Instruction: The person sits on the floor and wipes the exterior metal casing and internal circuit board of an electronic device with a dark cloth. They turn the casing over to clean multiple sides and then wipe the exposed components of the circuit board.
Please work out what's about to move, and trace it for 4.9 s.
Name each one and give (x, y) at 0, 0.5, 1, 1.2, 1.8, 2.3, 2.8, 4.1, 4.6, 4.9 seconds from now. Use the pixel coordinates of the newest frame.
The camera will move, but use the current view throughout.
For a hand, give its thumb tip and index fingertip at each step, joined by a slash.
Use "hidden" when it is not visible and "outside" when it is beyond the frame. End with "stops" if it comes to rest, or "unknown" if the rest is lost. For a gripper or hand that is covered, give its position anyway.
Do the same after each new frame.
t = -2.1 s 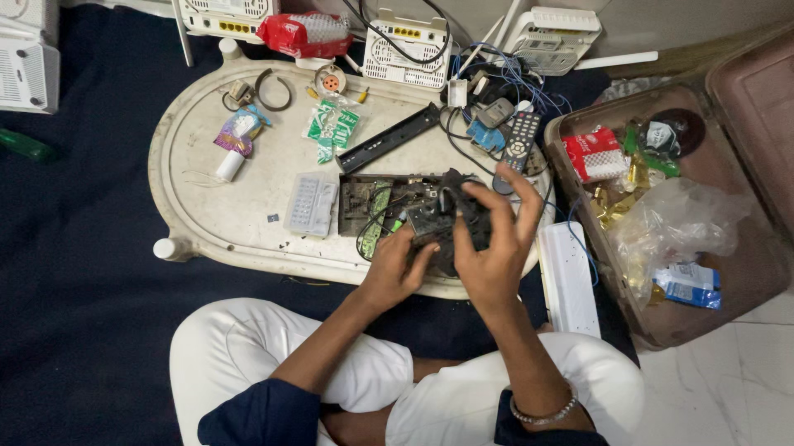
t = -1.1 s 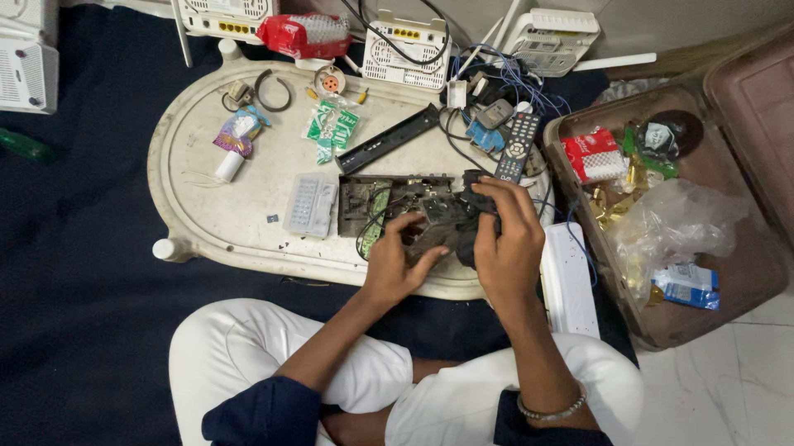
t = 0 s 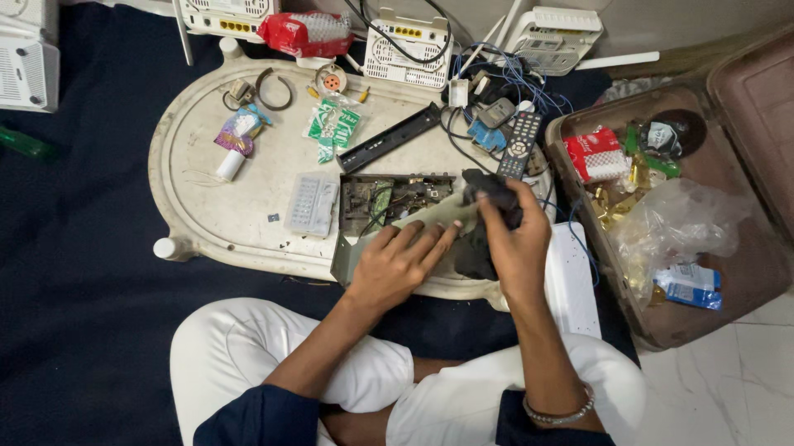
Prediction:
grey-green vented metal casing: (419, 230) (410, 210) (434, 219) (447, 225) (423, 242) (453, 224) (430, 230) (430, 224) stops
dark cloth: (488, 223) (530, 217) (518, 219) (490, 229) (471, 238) (561, 208) (439, 234) (479, 227) (473, 234) (451, 236)
left hand: (429, 251)/(454, 222) (422, 250)/(424, 248) (420, 253)/(402, 265) (424, 258)/(399, 272) (417, 218)/(415, 206) (403, 238)/(425, 211) (401, 237)/(414, 210) (395, 237)/(412, 206) stops
right hand: (482, 196)/(495, 181) (561, 184)/(554, 179) (537, 181)/(533, 175) (491, 195)/(492, 184) (458, 218)/(465, 191) (604, 205)/(605, 178) (424, 245)/(420, 222) (459, 221)/(466, 207) (454, 233)/(464, 224) (435, 246)/(443, 237)

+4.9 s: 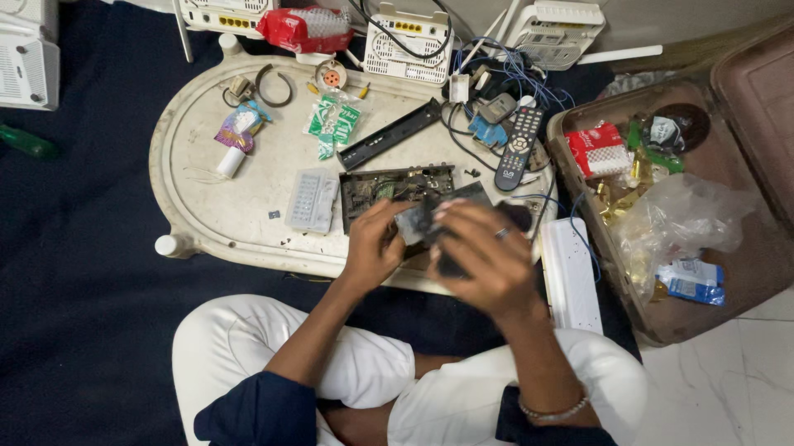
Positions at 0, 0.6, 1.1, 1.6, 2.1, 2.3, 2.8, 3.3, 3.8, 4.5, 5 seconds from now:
grey-green vented metal casing: (424, 222) (452, 224) (426, 228) (421, 235) (416, 229) (411, 212) (416, 240) (417, 249) (422, 272) stops
dark cloth: (450, 233) (585, 231) (425, 234) (420, 238) (424, 228) (533, 191) (444, 217) (393, 222) (410, 226) (433, 212) (398, 217)
left hand: (392, 238)/(412, 204) (407, 240)/(425, 213) (397, 240)/(407, 206) (403, 237)/(405, 212) (390, 234)/(400, 206) (394, 214)/(397, 204) (387, 200)/(413, 203) (357, 199)/(410, 203) (390, 209)/(426, 215) (385, 205)/(426, 210) (386, 210)/(425, 217)
right hand: (434, 244)/(442, 234) (679, 247)/(645, 194) (422, 250)/(418, 212) (434, 249)/(418, 220) (457, 233)/(431, 210) (532, 193)/(555, 163) (446, 218)/(449, 194) (406, 259)/(390, 215) (436, 230)/(412, 195) (435, 233)/(434, 197) (429, 231)/(409, 196)

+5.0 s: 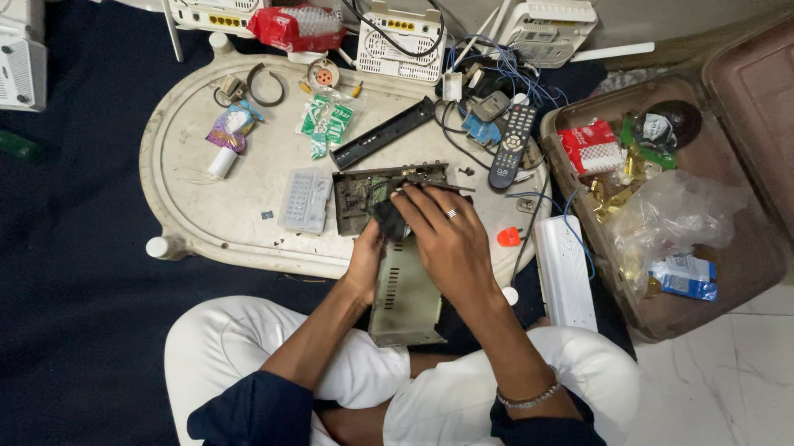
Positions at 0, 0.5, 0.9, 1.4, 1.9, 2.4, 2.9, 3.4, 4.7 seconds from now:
grey-green vented metal casing: (411, 270) (413, 270) (412, 251) (415, 272) (403, 246) (405, 245) (406, 240) (411, 217) (413, 209)
dark cloth: (392, 216) (400, 217) (453, 205) (397, 217) (469, 197) (423, 201) (417, 193) (385, 257) (390, 246)
left hand: (380, 208)/(419, 215) (384, 208)/(417, 203) (364, 197)/(416, 202) (384, 219)/(421, 226) (357, 198)/(419, 195) (355, 193)/(409, 190) (371, 204)/(412, 206) (370, 190)/(417, 212) (367, 196)/(405, 206)
right hand: (423, 229)/(402, 194) (417, 238)/(397, 222) (464, 222)/(453, 193) (429, 237)/(399, 205) (491, 218)/(469, 192) (415, 256)/(427, 192) (429, 230)/(413, 191) (414, 277)/(391, 263) (404, 276)/(393, 252)

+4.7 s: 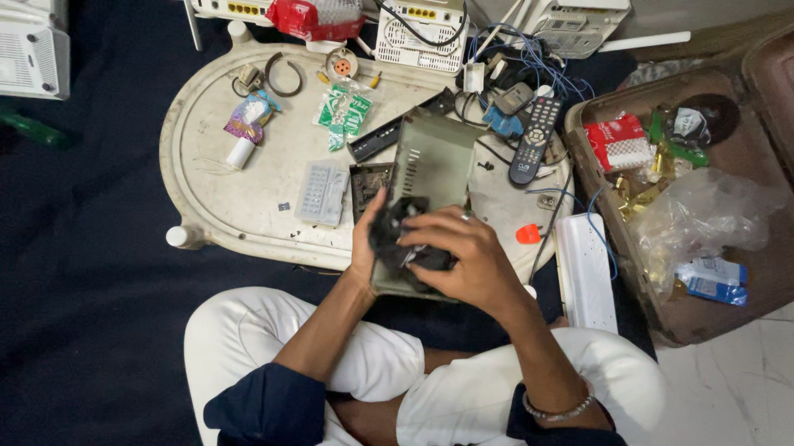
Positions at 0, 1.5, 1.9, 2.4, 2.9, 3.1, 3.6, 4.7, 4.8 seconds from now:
grey-green vented metal casing: (428, 198) (434, 198) (441, 219) (431, 192) (410, 186) (431, 199) (420, 187) (414, 190) (419, 184)
dark cloth: (403, 237) (400, 247) (467, 187) (398, 262) (469, 240) (498, 203) (430, 212) (448, 201) (416, 225)
left hand: (381, 183)/(420, 194) (382, 193)/(439, 210) (405, 202)/(443, 211) (380, 179)/(440, 181) (358, 171)/(429, 175) (386, 188)/(435, 198) (372, 189)/(415, 189) (371, 180)/(419, 180) (366, 181)/(414, 181)
right hand: (417, 267)/(407, 243) (420, 268)/(394, 262) (469, 216)/(456, 173) (418, 284)/(376, 271) (468, 246)/(456, 226) (507, 198)/(512, 181) (448, 246)/(417, 212) (440, 237)/(468, 178) (409, 263)/(411, 221)

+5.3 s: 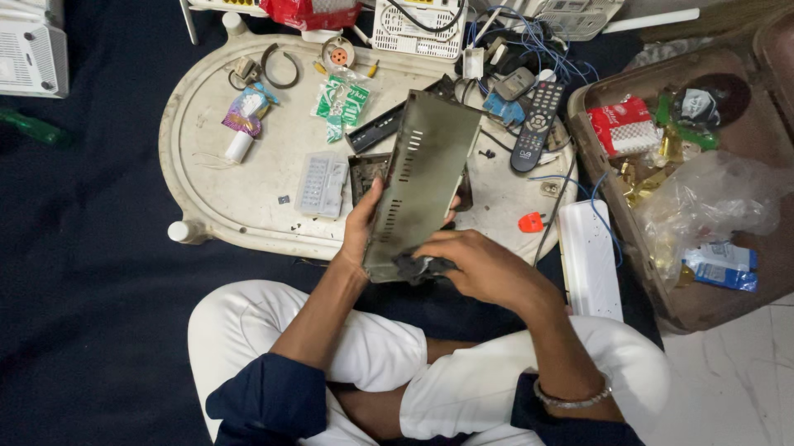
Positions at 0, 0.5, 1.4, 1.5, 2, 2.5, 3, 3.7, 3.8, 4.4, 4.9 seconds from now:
dark cloth: (422, 266) (467, 172) (394, 279) (395, 277) (394, 271) (421, 261) (447, 223) (398, 264) (396, 264) (449, 243) (396, 264)
left hand: (377, 176)/(439, 181) (386, 184)/(424, 192) (384, 184)/(438, 183) (385, 182)/(438, 183) (384, 179)/(438, 182) (376, 172)/(427, 178) (367, 182)/(403, 184) (390, 192)/(438, 188) (387, 194)/(435, 190) (373, 197)/(415, 193) (388, 199)/(436, 191)
right hand: (446, 279)/(416, 256) (449, 214)/(478, 153) (392, 316)/(379, 264) (391, 310)/(381, 263) (396, 304)/(381, 256) (430, 291)/(412, 248) (435, 237)/(442, 199) (415, 277)/(383, 264) (424, 279)/(380, 264) (461, 247)/(445, 246) (394, 277)/(389, 261)

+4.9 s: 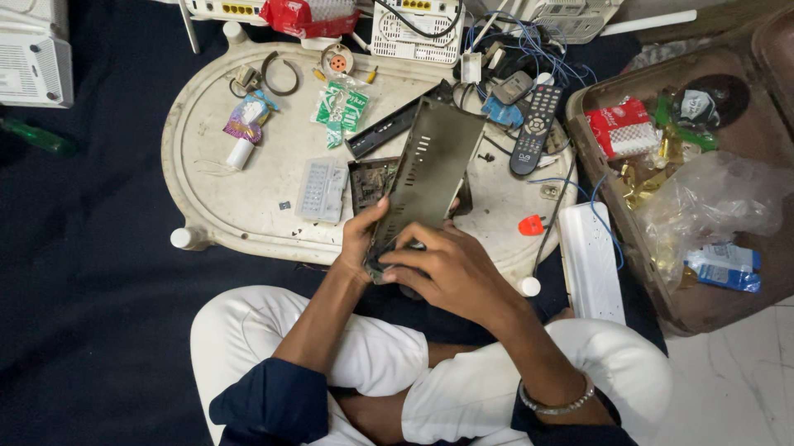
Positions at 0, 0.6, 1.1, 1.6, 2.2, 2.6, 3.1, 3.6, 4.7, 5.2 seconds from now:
dark cloth: (392, 266) (412, 279) (429, 251) (399, 249) (394, 259) (410, 262) (447, 219) (391, 248) (466, 197) (465, 197)
left hand: (384, 202)/(432, 193) (387, 201)/(438, 192) (373, 194)/(416, 191) (387, 194)/(424, 193) (384, 198)/(433, 188) (385, 189)/(428, 194) (379, 198)/(410, 197) (380, 193)/(417, 193) (378, 194)/(427, 190) (377, 194)/(425, 186)
right hand: (390, 280)/(385, 263) (403, 274)/(390, 268) (431, 244)/(427, 240) (407, 262)/(385, 257) (407, 272)/(383, 267) (414, 270)/(399, 263) (453, 206)/(443, 191) (392, 260)/(383, 244) (464, 212)/(455, 187) (460, 213)/(453, 191)

